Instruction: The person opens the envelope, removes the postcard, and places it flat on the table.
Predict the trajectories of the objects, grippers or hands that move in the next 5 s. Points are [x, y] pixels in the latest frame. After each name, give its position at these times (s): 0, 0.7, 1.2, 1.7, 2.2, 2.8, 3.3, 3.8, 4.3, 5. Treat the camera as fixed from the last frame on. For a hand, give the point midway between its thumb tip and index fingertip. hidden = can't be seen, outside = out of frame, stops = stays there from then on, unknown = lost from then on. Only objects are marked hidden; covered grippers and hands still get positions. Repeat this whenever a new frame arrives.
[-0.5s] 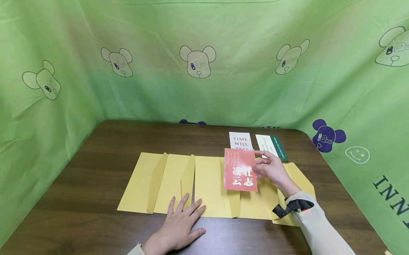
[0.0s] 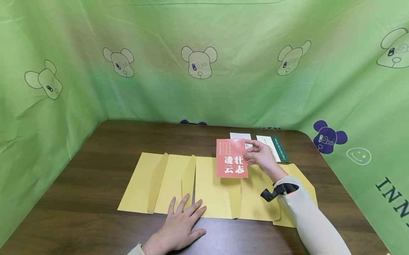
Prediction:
orange-red postcard with large white characters: [231, 158] [223, 149] [220, 141] [214, 140] [215, 142] stops
right hand: [255, 148] [246, 139] [244, 135] [237, 135] [238, 136] [238, 136] [240, 136] [243, 136] [240, 142] [229, 161]

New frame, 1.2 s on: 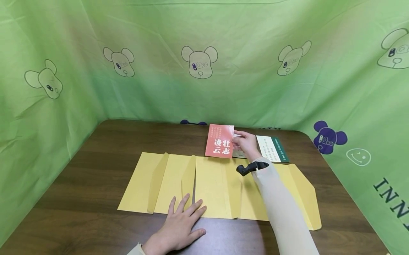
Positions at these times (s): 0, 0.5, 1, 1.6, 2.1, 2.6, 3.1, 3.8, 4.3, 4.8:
right hand: [244, 135] [238, 135] [238, 136] [238, 136] [240, 136] [243, 136] [240, 142] [229, 161] [216, 183] [206, 194]

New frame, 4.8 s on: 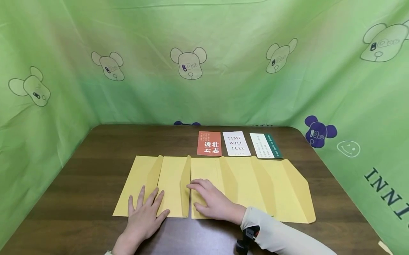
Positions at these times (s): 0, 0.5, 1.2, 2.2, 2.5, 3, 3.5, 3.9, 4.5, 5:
crimson postcard with two lines of white text: hidden hidden [186, 190] [186, 190] [186, 190] [186, 190] [186, 186] [187, 183] stops
right hand: [202, 195] [188, 209] [199, 211] [204, 209] [202, 209] [201, 205] stops

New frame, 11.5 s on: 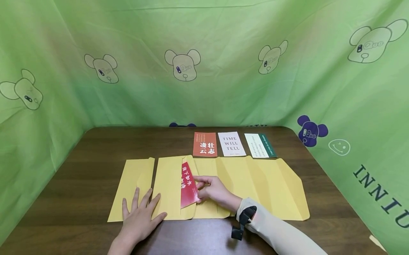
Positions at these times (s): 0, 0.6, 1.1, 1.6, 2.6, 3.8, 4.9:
crimson postcard with two lines of white text: [188, 185] [190, 186] [193, 186] [196, 186] [203, 187] [202, 171] [193, 152]
right hand: [206, 187] [210, 186] [216, 185] [219, 185] [227, 183] [228, 170] [219, 155]

